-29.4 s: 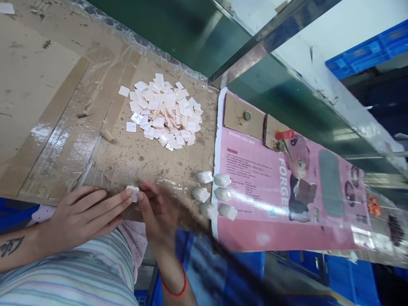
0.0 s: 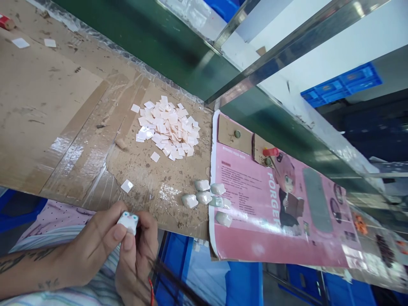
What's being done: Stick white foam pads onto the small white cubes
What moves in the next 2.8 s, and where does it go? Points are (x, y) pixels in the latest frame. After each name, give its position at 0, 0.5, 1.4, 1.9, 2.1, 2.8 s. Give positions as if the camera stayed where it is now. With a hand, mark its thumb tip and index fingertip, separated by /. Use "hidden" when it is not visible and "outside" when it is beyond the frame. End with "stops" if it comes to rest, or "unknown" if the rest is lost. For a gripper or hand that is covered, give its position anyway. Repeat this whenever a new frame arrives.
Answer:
small white cube: (128, 223) (128, 227) (175, 189) stops
small white cube with yellow inside: hidden (12, 114) (19, 118) (128, 194) (129, 194) (132, 194)
white square foam pad: (127, 185) (127, 185) (125, 186) (156, 204) (153, 211) (149, 213)
right hand: (123, 233)/(123, 222) (129, 238)/(121, 229) (125, 190)/(128, 179) (155, 206)/(153, 202) (145, 216)/(152, 206) (143, 218)/(146, 206)

